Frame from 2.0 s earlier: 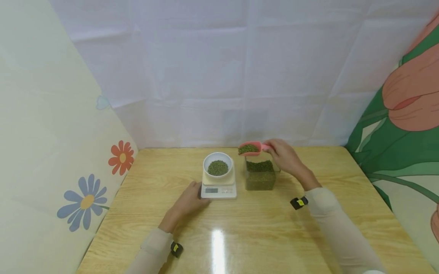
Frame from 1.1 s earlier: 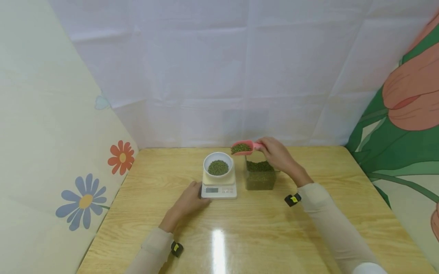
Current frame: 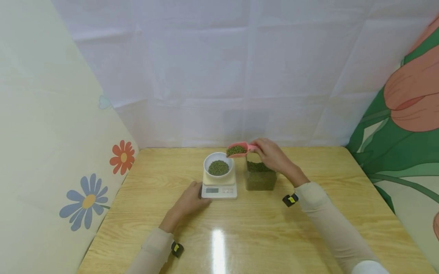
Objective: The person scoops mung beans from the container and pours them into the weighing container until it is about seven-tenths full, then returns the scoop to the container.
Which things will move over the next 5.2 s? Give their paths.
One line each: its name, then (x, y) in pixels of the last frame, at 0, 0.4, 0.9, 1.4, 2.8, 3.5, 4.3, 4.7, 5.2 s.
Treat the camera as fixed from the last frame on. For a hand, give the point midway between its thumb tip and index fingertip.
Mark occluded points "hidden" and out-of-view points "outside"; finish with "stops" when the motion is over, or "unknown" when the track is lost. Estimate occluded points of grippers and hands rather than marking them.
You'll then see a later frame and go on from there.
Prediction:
pink plastic scoop: (241, 149) (239, 150) (238, 152) (237, 153) stops
right hand: (253, 149) (251, 149) (250, 150) (248, 152) (245, 154) (244, 155) (244, 155) stops

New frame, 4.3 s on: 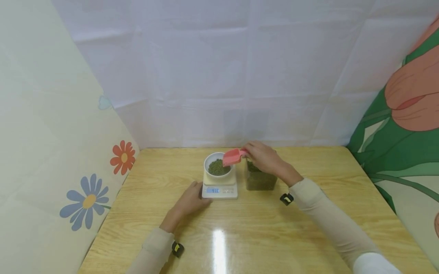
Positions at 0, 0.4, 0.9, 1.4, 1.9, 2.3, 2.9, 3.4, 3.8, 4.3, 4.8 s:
pink plastic scoop: (235, 156) (234, 157) (236, 156) (239, 155) (245, 154) (250, 154) (259, 153) (265, 155) (267, 157) (267, 159) (266, 160)
right hand: (244, 155) (245, 156) (247, 155) (251, 154) (257, 154) (263, 153) (271, 153) (278, 154) (280, 156) (278, 159) (275, 160)

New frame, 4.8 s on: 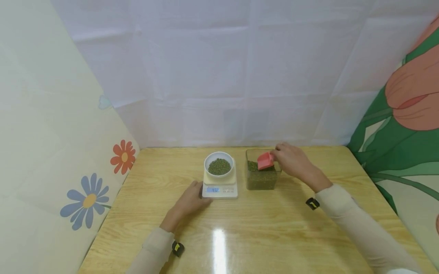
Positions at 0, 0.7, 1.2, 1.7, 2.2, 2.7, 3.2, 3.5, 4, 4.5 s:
right hand: (275, 159) (272, 161) (269, 161) (266, 160) (265, 159) (266, 158) (269, 157) (271, 157) (274, 157) (277, 154)

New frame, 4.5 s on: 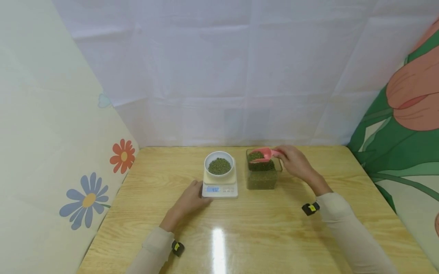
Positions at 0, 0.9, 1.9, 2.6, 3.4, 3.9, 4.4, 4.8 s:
pink plastic scoop: (263, 155) (264, 153) (260, 150) (251, 147) (242, 146) (240, 147) (239, 148) (239, 150)
right hand: (277, 154) (278, 153) (274, 150) (263, 148) (255, 146) (252, 146) stops

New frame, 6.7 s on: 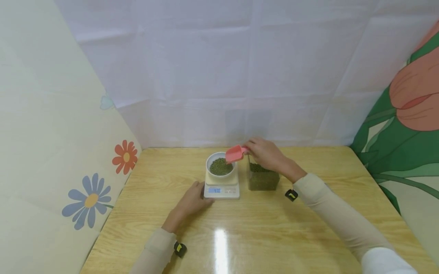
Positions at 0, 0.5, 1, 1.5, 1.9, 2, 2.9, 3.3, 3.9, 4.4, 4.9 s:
pink plastic scoop: (237, 154) (236, 155) (237, 154) (239, 154) (241, 154) (242, 154) (251, 152) (257, 151) (267, 151) (272, 154) (272, 156)
right hand: (246, 152) (245, 152) (247, 153) (250, 153) (253, 152) (254, 153) (264, 151) (270, 150) (281, 150) (285, 153) (285, 155)

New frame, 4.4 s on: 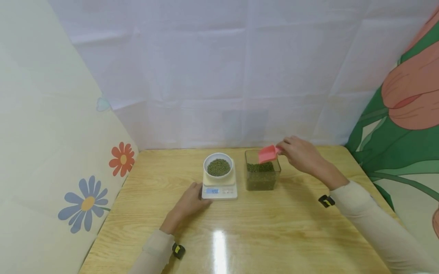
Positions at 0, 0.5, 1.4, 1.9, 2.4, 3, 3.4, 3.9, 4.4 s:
pink plastic scoop: (269, 154) (269, 156) (267, 161) (265, 163) (263, 163) (261, 163) (258, 162) stops
right hand: (282, 152) (281, 154) (278, 161) (274, 162) (273, 163) (270, 163) (264, 161) stops

